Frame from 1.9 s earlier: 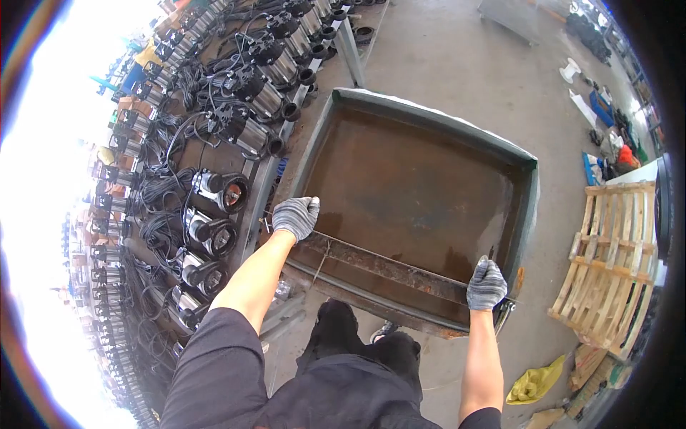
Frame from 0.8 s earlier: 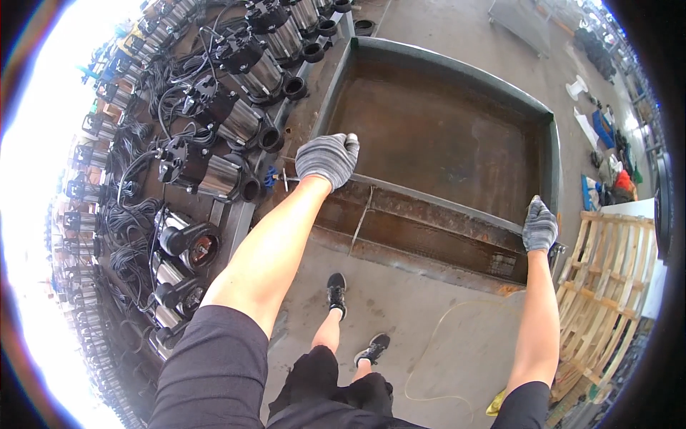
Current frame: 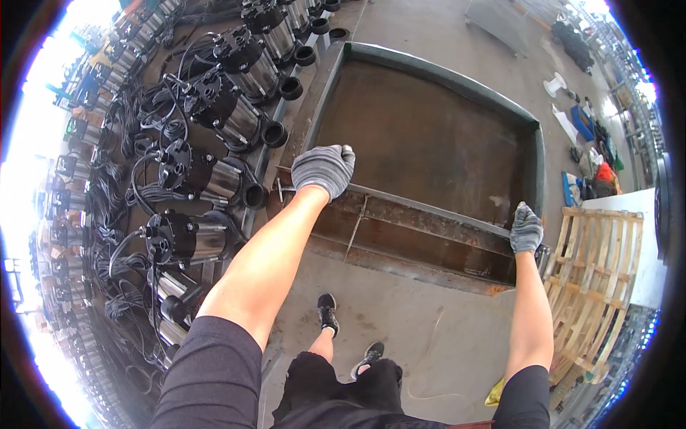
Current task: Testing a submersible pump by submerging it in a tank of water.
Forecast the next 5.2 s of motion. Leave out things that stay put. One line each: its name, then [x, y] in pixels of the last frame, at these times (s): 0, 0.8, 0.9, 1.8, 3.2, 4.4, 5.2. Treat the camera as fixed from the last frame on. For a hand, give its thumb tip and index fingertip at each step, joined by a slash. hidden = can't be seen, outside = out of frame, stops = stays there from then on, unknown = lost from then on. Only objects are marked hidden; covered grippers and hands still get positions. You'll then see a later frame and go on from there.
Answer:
black and silver submersible pump: [193, 238] [193, 238] [193, 238] [197, 261] [374, 236] [366, 229] [365, 229]
metal T-handle plug: hidden hidden hidden hidden hidden [463, 265] [427, 255]
metal T-handle air valve fitting: [282, 190] [278, 205] [282, 201] [292, 196] stops
air inflator nozzle with yellowish hose: [542, 258] [540, 260] [543, 260] [533, 284] stops
left hand: [347, 146]/[335, 159] [339, 159]/[329, 171] [350, 158]/[338, 169] [202, 242]/[215, 243] [341, 244]/[323, 218] stops
right hand: [522, 202]/[521, 208] [511, 209]/[511, 217] [515, 208]/[514, 215] [431, 240]/[420, 252] [422, 240]/[431, 231] [475, 277]/[475, 270] [442, 251]/[440, 250]

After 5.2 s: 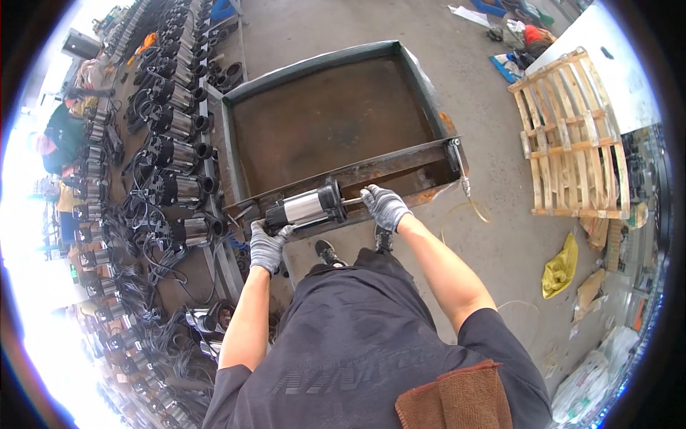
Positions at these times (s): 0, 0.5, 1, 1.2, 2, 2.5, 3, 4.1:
right hand: [364, 191]/[367, 191] [367, 187]/[367, 200] [368, 185]/[360, 185] [368, 176]/[361, 192] [364, 192]/[364, 199] [374, 200]/[363, 187] [371, 202]/[365, 186] [362, 186]/[362, 196]

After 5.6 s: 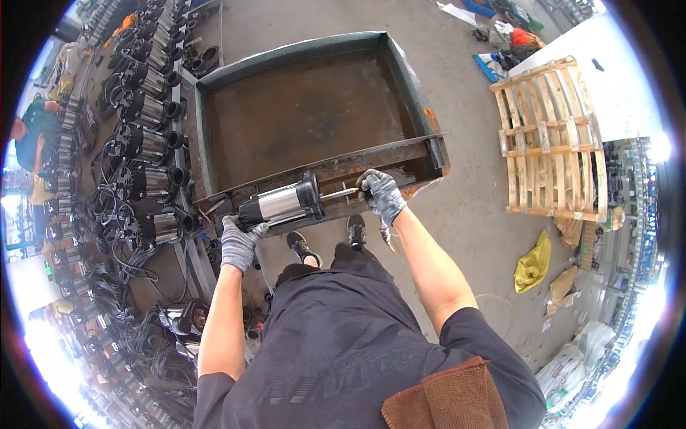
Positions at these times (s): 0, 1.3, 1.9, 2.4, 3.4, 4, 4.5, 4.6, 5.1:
black and silver submersible pump: [280, 203] [276, 204] [293, 199] [298, 200] [306, 197] stops
metal T-handle air valve fitting: [212, 209] [212, 209] [212, 209] [217, 207] [226, 224] [236, 221] [238, 220] [233, 221] [229, 221]
air inflator nozzle with yellowish hose: [377, 210] [425, 196] [448, 172] [431, 174] stops
left hand: [266, 225]/[241, 216] [267, 224]/[242, 216] [232, 219]/[218, 209] [210, 208]/[210, 202] [226, 221]/[227, 221] [233, 213]/[236, 215] [242, 226]/[242, 213] [238, 228]/[233, 205] [232, 224]/[237, 209]
right hand: [365, 177]/[361, 182] [424, 158]/[418, 160] [439, 139]/[446, 137] [319, 169]/[326, 152] [324, 163]/[325, 159] [315, 168]/[321, 163] [312, 166]/[319, 165] stops

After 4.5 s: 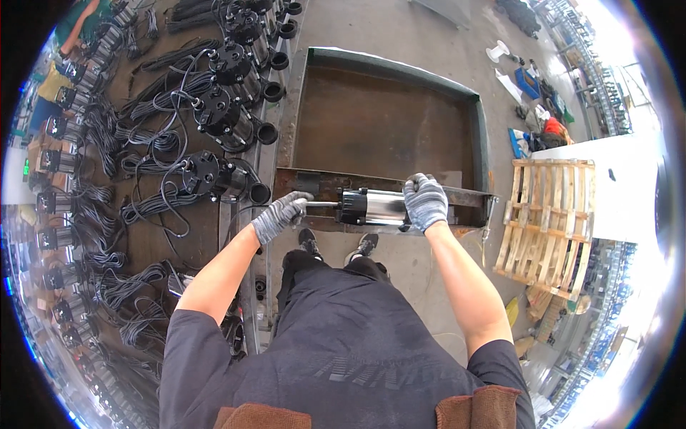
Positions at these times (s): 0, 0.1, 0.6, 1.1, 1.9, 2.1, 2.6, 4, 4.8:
left hand: [310, 211]/[310, 197] [306, 211]/[306, 186] [308, 205]/[314, 191] [303, 208]/[309, 189] [308, 204]/[308, 199] [299, 207]/[306, 192] [300, 208]/[303, 197] [306, 205]/[303, 194] [339, 221]/[332, 204]
right hand: [410, 182]/[412, 183] [410, 182]/[412, 183] [410, 181]/[413, 182] [411, 179]/[413, 182] [411, 180]/[412, 181] [411, 179]/[412, 181] [403, 179]/[405, 182] [409, 180]/[412, 182] [473, 217]/[468, 219]

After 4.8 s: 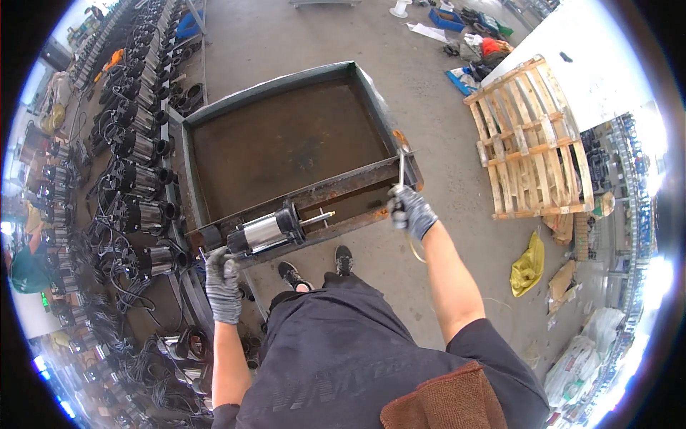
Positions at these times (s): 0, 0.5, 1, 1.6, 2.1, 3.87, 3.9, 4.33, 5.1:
black and silver submersible pump: [264, 232] [264, 232] [265, 234] [267, 234] [265, 234] [275, 230] [276, 230] [320, 184] [299, 157]
metal T-handle air valve fitting: [209, 253] [219, 247] [216, 252] [216, 252] [215, 252] [221, 252] [222, 250] [263, 196] [259, 174]
air inflator nozzle with yellowish hose: [400, 188] [233, 266] [214, 286] [220, 289] [222, 290] [424, 181] stops
left hand: [232, 261]/[225, 248] [194, 251]/[202, 247] [194, 252]/[202, 259] [207, 247]/[211, 255] [207, 247]/[210, 256] [222, 273]/[212, 264] [220, 270]/[208, 260] [223, 281]/[220, 277] [235, 202]/[237, 199]
right hand: [393, 191]/[391, 196] [276, 269]/[267, 254] [276, 219]/[279, 214] [278, 218]/[279, 215] [275, 218]/[275, 213] [289, 220]/[290, 209] [292, 218]/[294, 209] [374, 154]/[366, 153] [314, 143]/[318, 134]

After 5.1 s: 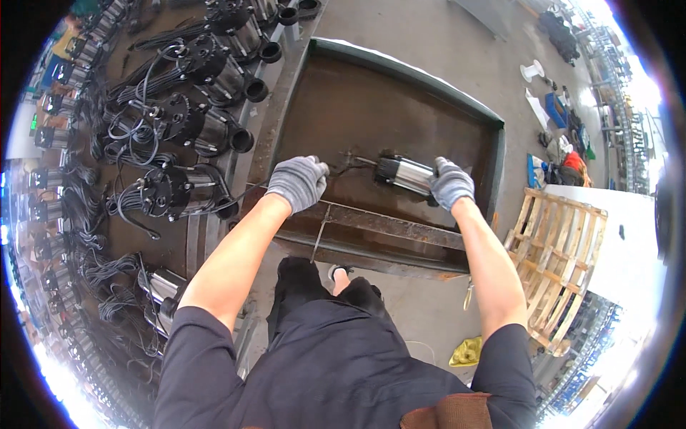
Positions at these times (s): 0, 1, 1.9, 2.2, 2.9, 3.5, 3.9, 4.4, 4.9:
black and silver submersible pump: [411, 176] [380, 164] [380, 164] [380, 164] [380, 164] [380, 164] [388, 164] [382, 167] [378, 172]
metal T-handle plug: hidden [421, 182] [421, 182] [421, 182] [421, 182] [421, 182] [422, 182] [413, 183] [408, 195]
metal T-handle air valve fitting: [360, 161] [328, 149] [328, 149] [328, 149] [328, 149] [328, 149] hidden hidden hidden
left hand: [320, 176]/[321, 172] [312, 179]/[307, 177] [305, 174]/[301, 170] [305, 174]/[300, 169] [306, 175]/[301, 171] [311, 169]/[311, 162] [391, 163]/[384, 156] [392, 164]/[383, 158] [372, 170]/[368, 162]
right hand: [434, 175]/[440, 167] [449, 197]/[450, 192] [466, 202]/[466, 204] stops

